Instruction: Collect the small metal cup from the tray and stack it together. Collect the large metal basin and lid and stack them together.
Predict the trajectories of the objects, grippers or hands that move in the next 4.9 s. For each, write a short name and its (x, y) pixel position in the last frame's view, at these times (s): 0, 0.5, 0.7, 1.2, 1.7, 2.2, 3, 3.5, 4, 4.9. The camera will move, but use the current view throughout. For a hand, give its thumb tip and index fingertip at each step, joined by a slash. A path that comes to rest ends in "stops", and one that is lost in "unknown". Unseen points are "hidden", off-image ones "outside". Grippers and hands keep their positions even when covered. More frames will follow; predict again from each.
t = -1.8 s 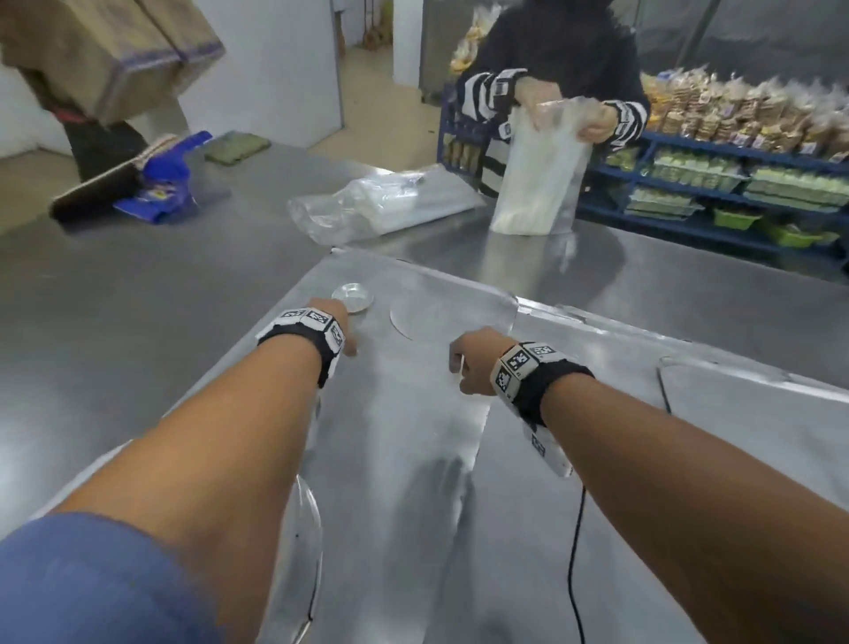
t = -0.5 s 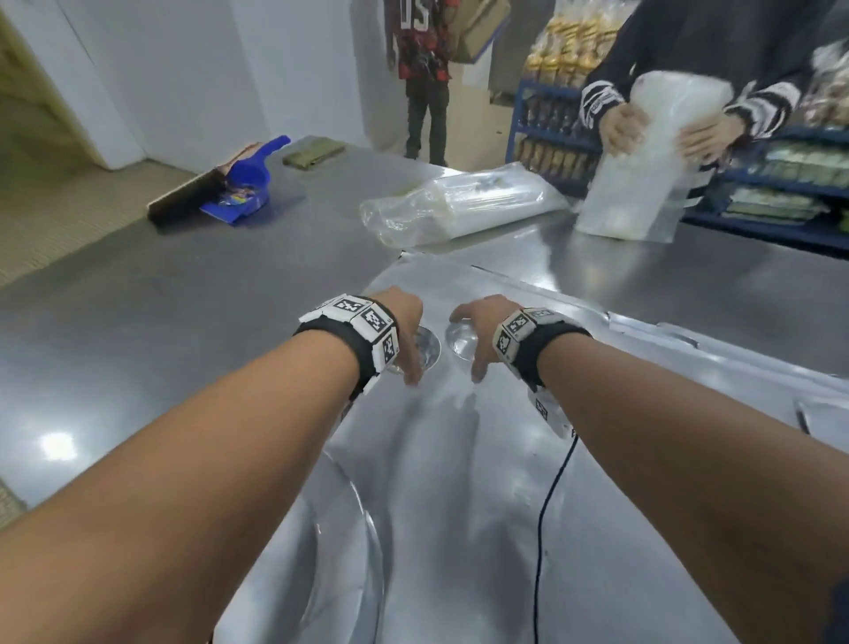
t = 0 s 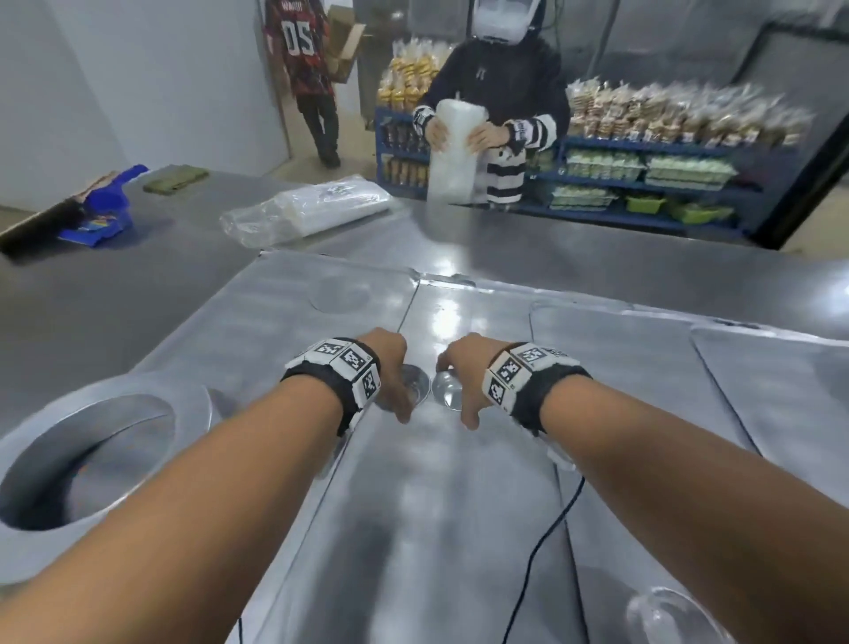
small metal cup: (410, 385) (656, 576) (708, 634) outside outside (691, 638) (691, 638) (691, 638) hidden hidden
small metal cup: (448, 389) (704, 580) outside outside (743, 643) (712, 634) stops
small round metal basin: hidden outside outside outside outside outside outside outside outside (535, 424)
left hand: (410, 422)/(392, 384) (652, 639)/(616, 562) outside/(674, 602) outside/(671, 610) outside/(668, 611) outside/(751, 576) outside outside outside (493, 406)/(489, 404)
right hand: (469, 428)/(446, 378) outside/(689, 552) outside/(752, 611) outside/(773, 627) outside/(750, 623) outside outside outside outside (574, 419)/(576, 421)

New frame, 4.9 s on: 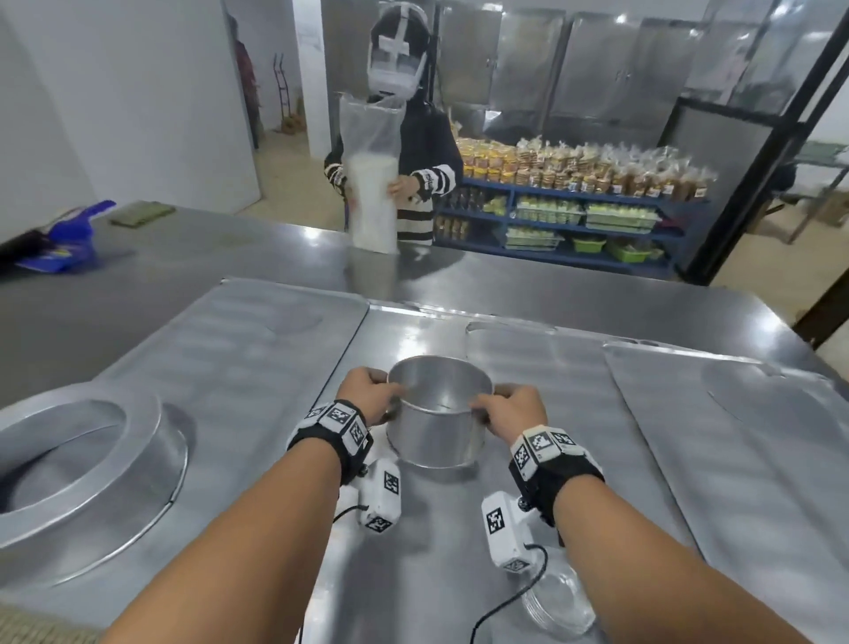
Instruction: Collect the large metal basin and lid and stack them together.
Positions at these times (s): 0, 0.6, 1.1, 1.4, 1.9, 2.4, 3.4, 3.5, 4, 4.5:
small round metal basin: (438, 410) (383, 405) stops
small flat metal lid: (292, 317) (292, 317) (294, 312) (293, 328) (302, 351) (305, 354) (311, 359) (314, 357) (348, 319) (388, 397)
left hand: (406, 397)/(401, 395) (341, 398)/(336, 393) (313, 333)/(304, 325) (312, 335)/(304, 334) (310, 367)/(313, 365) (314, 369)/(296, 342) (318, 363)/(303, 348) (313, 351)/(302, 337) (325, 299)/(326, 291) (376, 377)/(373, 371)
right hand: (470, 406)/(472, 408) (426, 411)/(430, 408) (421, 389)/(424, 390) (425, 393)/(423, 393) (421, 391)/(421, 392) (421, 391)/(423, 392) (421, 392)/(420, 393) (421, 394)/(421, 394) (424, 380)/(421, 399) (427, 385)/(429, 404)

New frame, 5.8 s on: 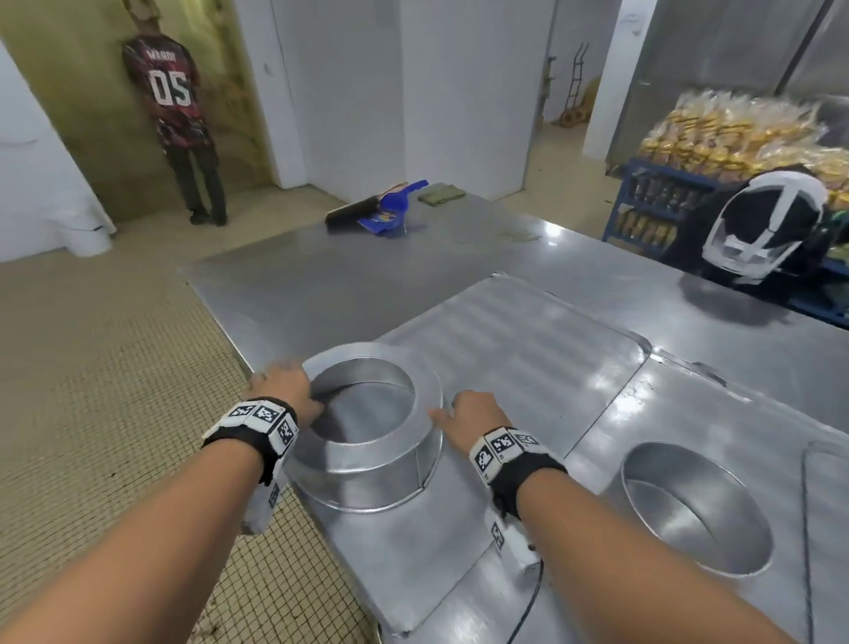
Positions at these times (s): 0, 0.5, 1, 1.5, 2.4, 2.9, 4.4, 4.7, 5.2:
large round metal basin: (365, 422) (369, 409) (573, 430) outside outside outside outside outside outside
left hand: (321, 405)/(292, 378) (332, 412)/(299, 408) (460, 321)/(464, 378) outside/(796, 433) outside outside outside outside outside
right hand: (435, 409)/(453, 431) (414, 415)/(457, 393) (636, 424)/(685, 376) outside unknown

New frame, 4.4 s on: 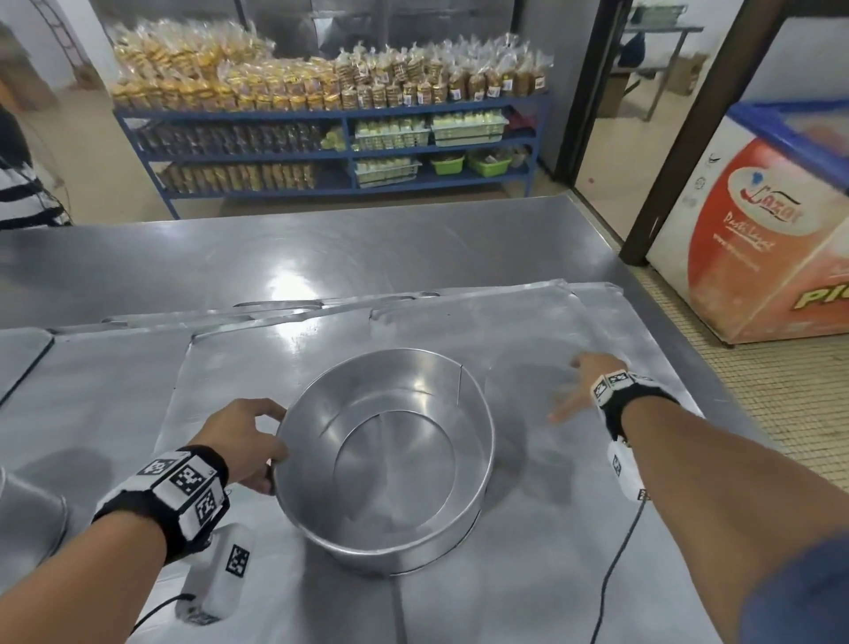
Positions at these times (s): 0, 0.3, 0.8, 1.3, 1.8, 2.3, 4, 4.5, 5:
large round metal basin: (385, 458) (388, 458) (390, 467) (389, 470) (372, 496) (366, 503) (397, 464) (525, 301) (604, 223)
large flat metal lid: (564, 385) (554, 388) (571, 417) (589, 391) (487, 353) (390, 438) (409, 442) (514, 307) (582, 232)
left hand: (271, 461)/(292, 431) (274, 463)/(296, 431) (283, 462)/(298, 427) (280, 464)/(295, 426) (274, 460)/(292, 435) (276, 465)/(289, 435) (340, 479)/(337, 467) (475, 323)/(465, 326) (577, 230)/(548, 238)
right hand: (546, 427)/(573, 372) (551, 402)/(582, 350) (562, 392)/(595, 355) (614, 323)/(618, 308) (577, 328)/(575, 310) (469, 412)/(473, 396) (503, 495)/(515, 485) (565, 319)/(584, 333) (632, 248)/(641, 253)

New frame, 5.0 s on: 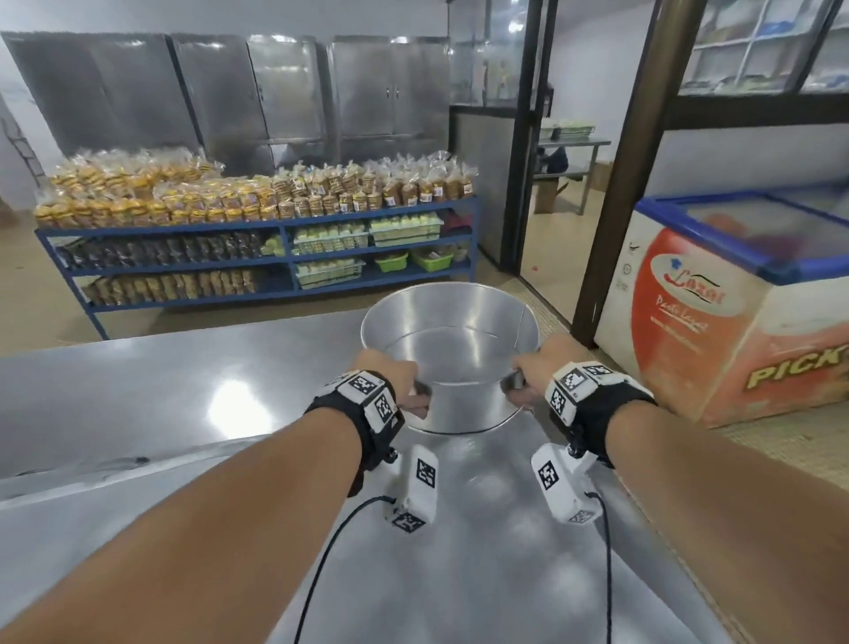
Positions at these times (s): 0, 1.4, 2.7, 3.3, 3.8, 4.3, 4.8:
small round metal basin: hidden hidden outside outside outside (49, 503) (322, 370)
right hand: (510, 373)/(523, 377) (503, 341)/(512, 352) outside outside outside (42, 521)/(81, 513) (341, 380)/(357, 386)

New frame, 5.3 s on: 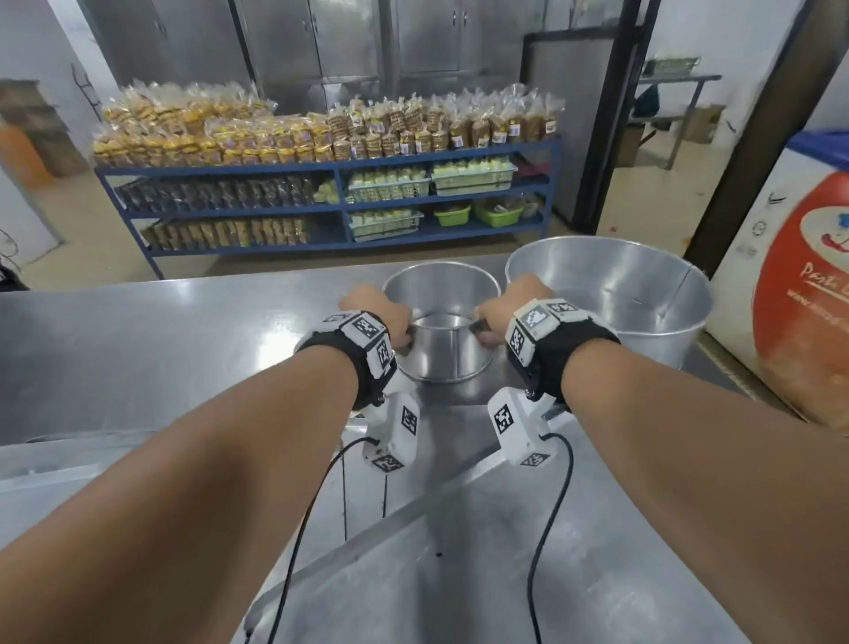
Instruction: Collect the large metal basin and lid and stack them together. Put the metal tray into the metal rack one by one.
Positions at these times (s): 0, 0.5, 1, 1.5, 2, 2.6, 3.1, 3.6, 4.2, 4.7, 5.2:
small metal cup: hidden hidden hidden hidden hidden hidden hidden hidden (373, 483) (422, 365) (415, 359)
small metal cup: hidden hidden hidden hidden hidden hidden hidden hidden (512, 458) (486, 360) (481, 357)
small round metal basin: (442, 320) (440, 295) stops
left hand: (402, 326)/(388, 327) (418, 301)/(400, 306) (377, 319)/(364, 321) (109, 486)/(121, 481) unknown
right hand: (478, 315)/(486, 314) (474, 293)/(473, 301) (465, 288)/(492, 308) (187, 522)/(280, 493) unknown

